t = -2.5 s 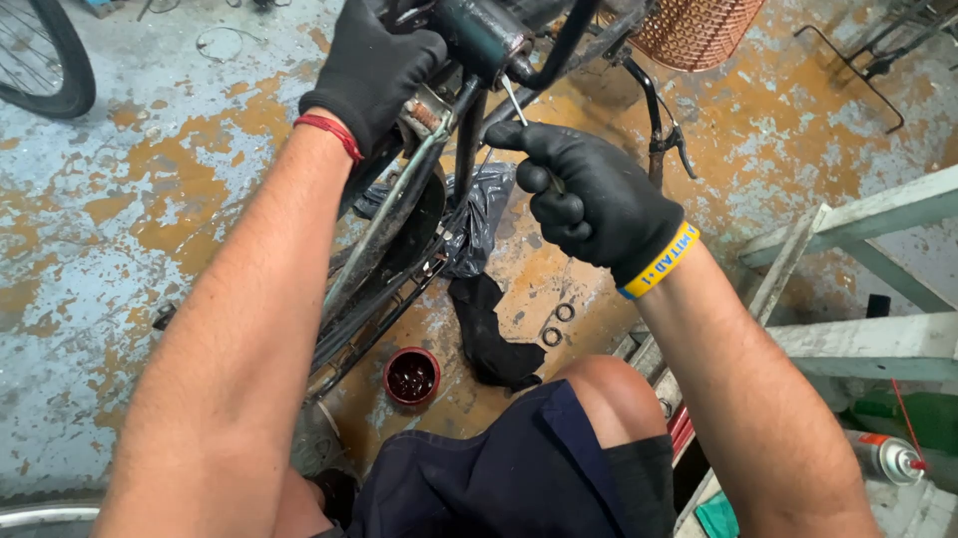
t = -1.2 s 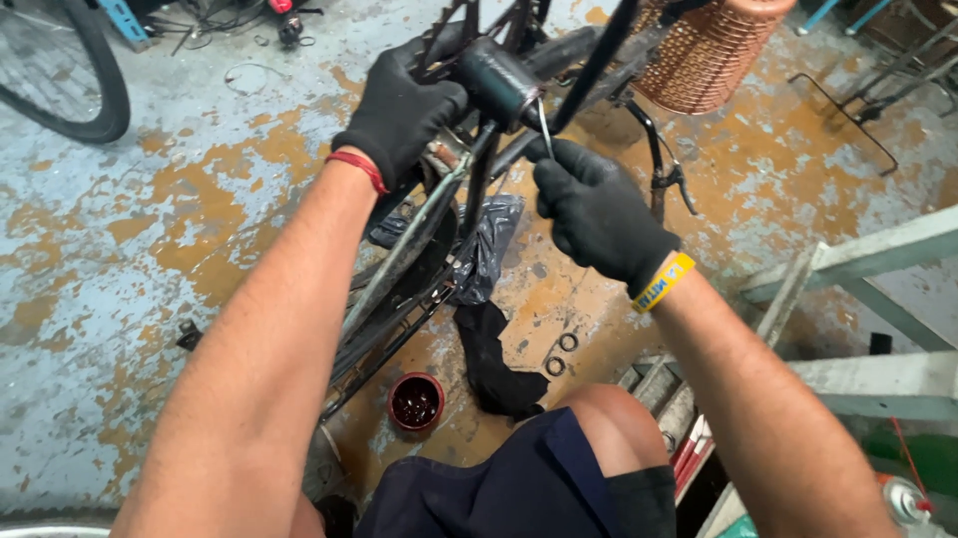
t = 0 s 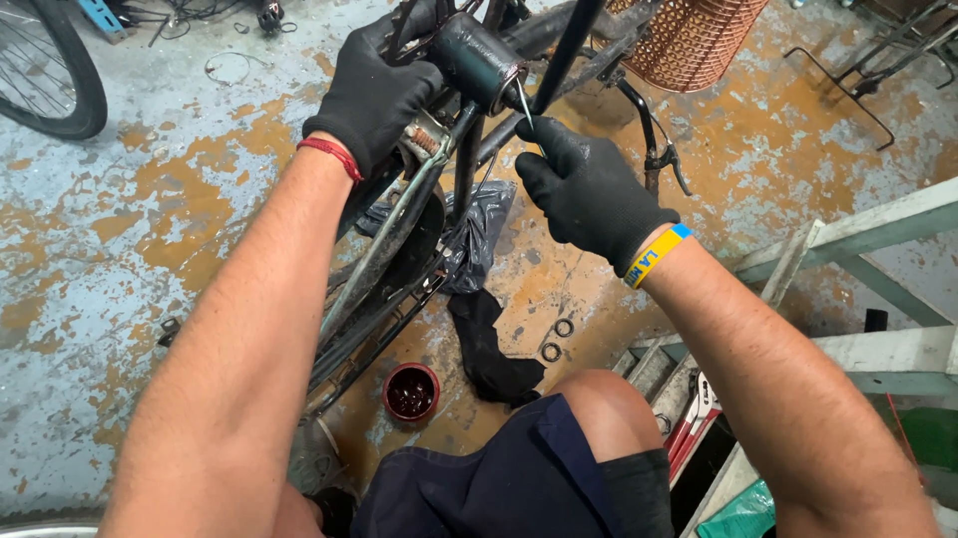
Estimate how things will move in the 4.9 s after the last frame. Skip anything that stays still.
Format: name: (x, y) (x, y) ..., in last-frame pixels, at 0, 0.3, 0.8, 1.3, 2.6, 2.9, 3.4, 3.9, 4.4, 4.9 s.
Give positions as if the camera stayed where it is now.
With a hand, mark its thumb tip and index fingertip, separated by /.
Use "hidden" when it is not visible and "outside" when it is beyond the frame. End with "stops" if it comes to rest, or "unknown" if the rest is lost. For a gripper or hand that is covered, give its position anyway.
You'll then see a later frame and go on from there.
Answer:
small screwdriver with wooden handle: (533, 130) (536, 136) (540, 139) (538, 125) (545, 134) (534, 120) (537, 119) (541, 124) (564, 163) (541, 205)
left hand: (431, 75)/(459, 16) (427, 61)/(456, 14) (421, 61)/(450, 10) (422, 54)/(461, 19) (418, 46)/(401, 37) (413, 42)/(396, 40) (410, 36)/(396, 37) (419, 49)/(406, 50) (424, 54)/(419, 51) (433, 78)/(428, 70)
right hand: (523, 163)/(516, 139) (521, 149)/(505, 134) (524, 158)/(511, 143) (540, 161)/(528, 142) (543, 163)/(524, 146) (547, 160)/(532, 125) (547, 157)/(532, 126) (545, 162)/(539, 138) (539, 181)/(537, 158) (517, 240)/(522, 203)

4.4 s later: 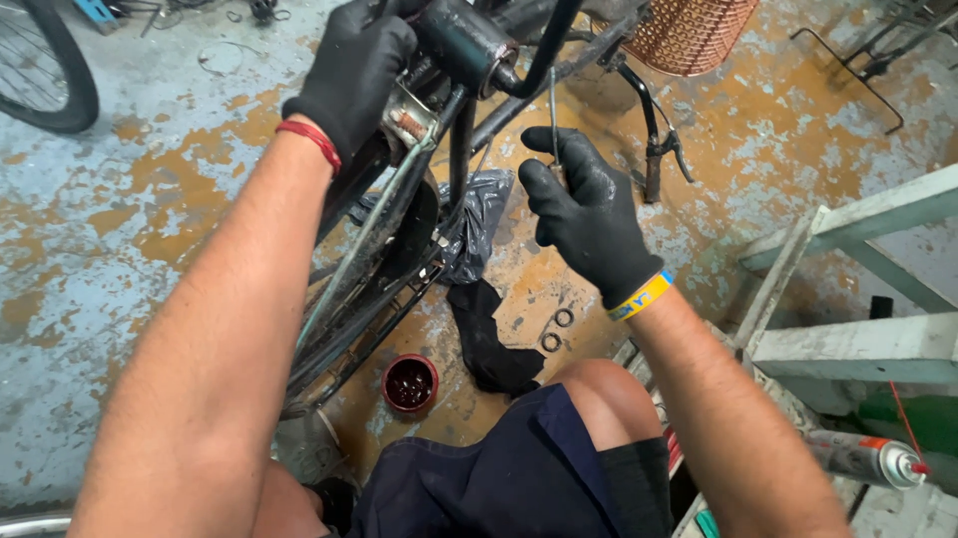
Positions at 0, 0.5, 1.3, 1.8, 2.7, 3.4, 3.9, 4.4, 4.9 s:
small screwdriver with wooden handle: (555, 145) (533, 188) (502, 250) (506, 252) (538, 278) (511, 329) (492, 315) (476, 356) hidden
silver ring-shaped lock nut: hidden hidden hidden hidden hidden hidden hidden (566, 264) (528, 277)
left hand: (409, 33)/(405, 31) (417, 58)/(413, 50) (506, 259)/(498, 242) (515, 257)/(502, 245) (558, 282)/(553, 253) (523, 338)/(522, 328) (503, 300)/(499, 303) (489, 355)/(480, 346) (500, 280)/(510, 275)
right hand: (529, 164)/(527, 141) (509, 226)/(514, 188) (490, 279)/(487, 261) (499, 272)/(496, 278) (590, 305)/(594, 266) (663, 408)/(658, 391) (599, 301)/(601, 305) (563, 257)/(556, 260) (536, 279)/(524, 265)

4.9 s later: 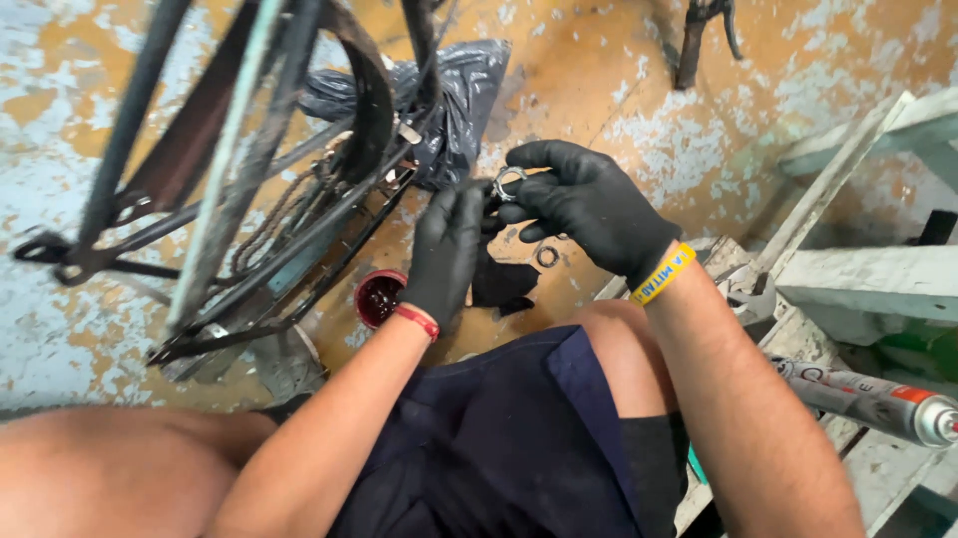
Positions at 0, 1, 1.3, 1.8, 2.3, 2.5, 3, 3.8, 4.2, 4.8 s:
silver ring-shaped lock nut: (509, 184) (529, 234) (515, 255) (478, 181) hidden hidden hidden hidden hidden hidden
left hand: (475, 186)/(490, 180) (518, 243)/(529, 224) (506, 261)/(516, 229) (365, 98)/(410, 91) unknown
right hand: (515, 188)/(502, 167) (541, 256)/(537, 224) (542, 253)/(545, 222) (461, 186)/(491, 141) outside unknown

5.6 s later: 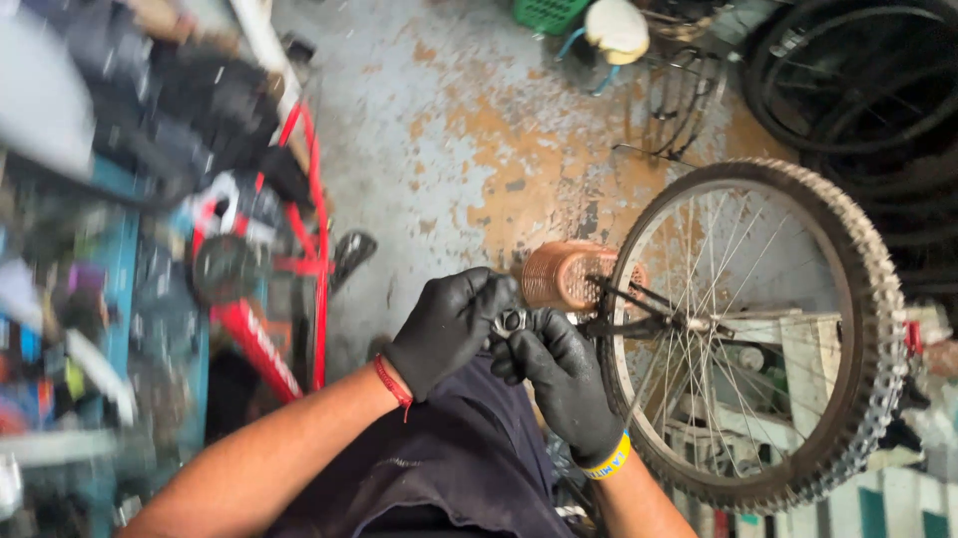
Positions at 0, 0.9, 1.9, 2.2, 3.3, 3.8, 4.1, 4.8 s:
silver ring-shaped lock nut: (509, 321) hidden outside outside outside outside outside outside
left hand: (508, 286)/(497, 313) outside outside outside outside outside outside outside
right hand: (521, 336)/(511, 345) outside outside outside outside outside outside outside

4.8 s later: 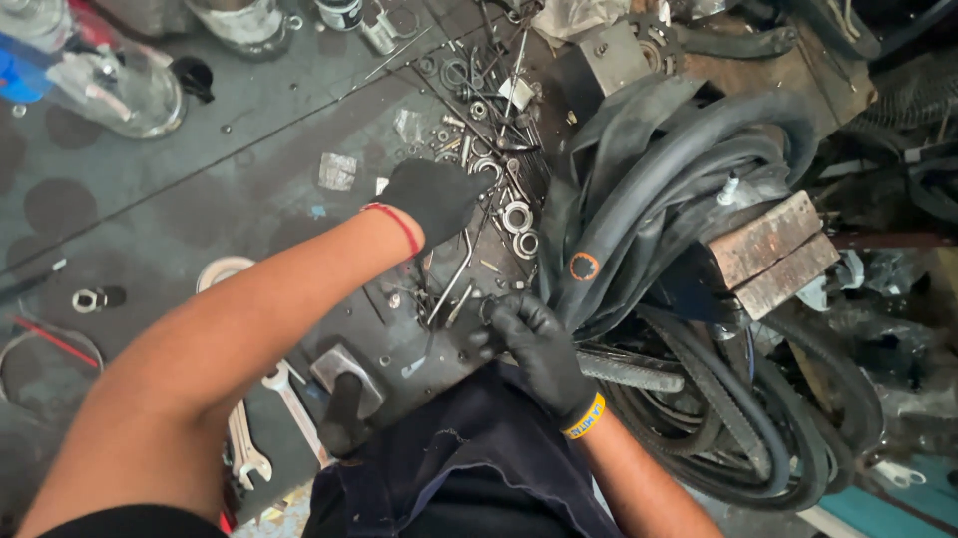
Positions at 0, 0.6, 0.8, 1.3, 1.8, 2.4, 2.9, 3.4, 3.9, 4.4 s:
silver ring-shaped lock nut: (493, 309) (473, 278) (474, 270) (487, 267) (482, 260) (479, 133) hidden hidden hidden hidden
left hand: (470, 208)/(481, 192) (454, 191)/(459, 190) (461, 144)/(464, 142) (460, 192)/(464, 188) (458, 190)/(462, 184) (482, 133)/(483, 118) (454, 131)/(425, 153) (472, 156)/(441, 169) (500, 132)/(468, 144) (400, 139)/(379, 165)
right hand: (484, 310)/(485, 320) (464, 282)/(464, 289) (475, 285)/(475, 289) (485, 269)/(479, 269) (480, 272)/(478, 266) (487, 137)/(490, 112) outside outside outside outside

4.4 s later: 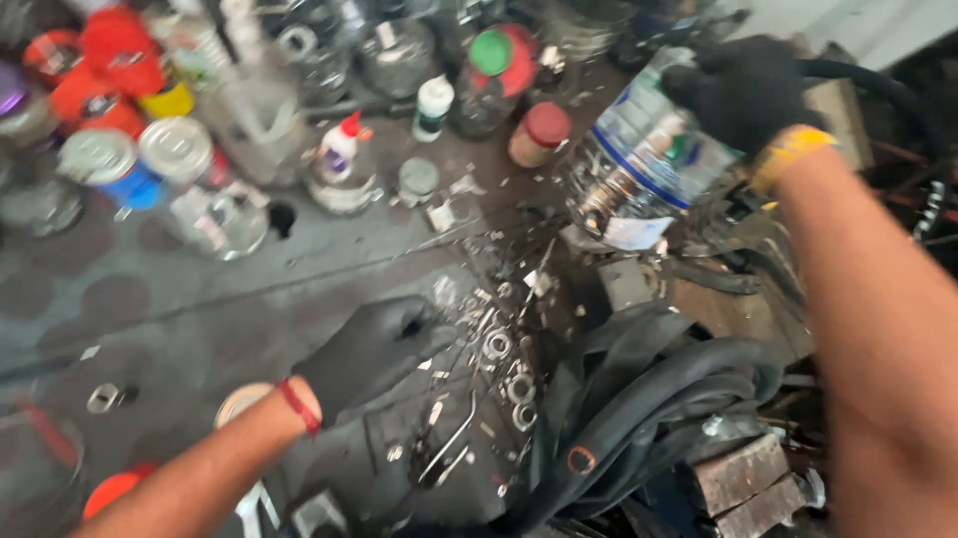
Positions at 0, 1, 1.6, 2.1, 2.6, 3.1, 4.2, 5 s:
silver ring-shaped lock nut: hidden (232, 362) (342, 299) (367, 348) (419, 364) (431, 384) (436, 402) (434, 393)
clear plastic container of metal parts: (647, 157) (289, 368) (305, 358) (318, 346) (340, 376) (374, 370) (368, 385) (386, 364)
left hand: (452, 329)/(429, 346) (208, 347)/(237, 333) (302, 332)/(313, 289) (237, 374)/(251, 307) (272, 394)/(268, 326) (368, 379)/(374, 385) (368, 401)/(364, 380) (409, 375)/(380, 358)
right hand: (671, 78)/(699, 88) (254, 479)/(247, 434) (355, 303)/(345, 281) (368, 360)/(371, 328) (427, 365)/(418, 350) (438, 383)/(424, 369) (448, 403)/(437, 390) (442, 400)/(434, 375)

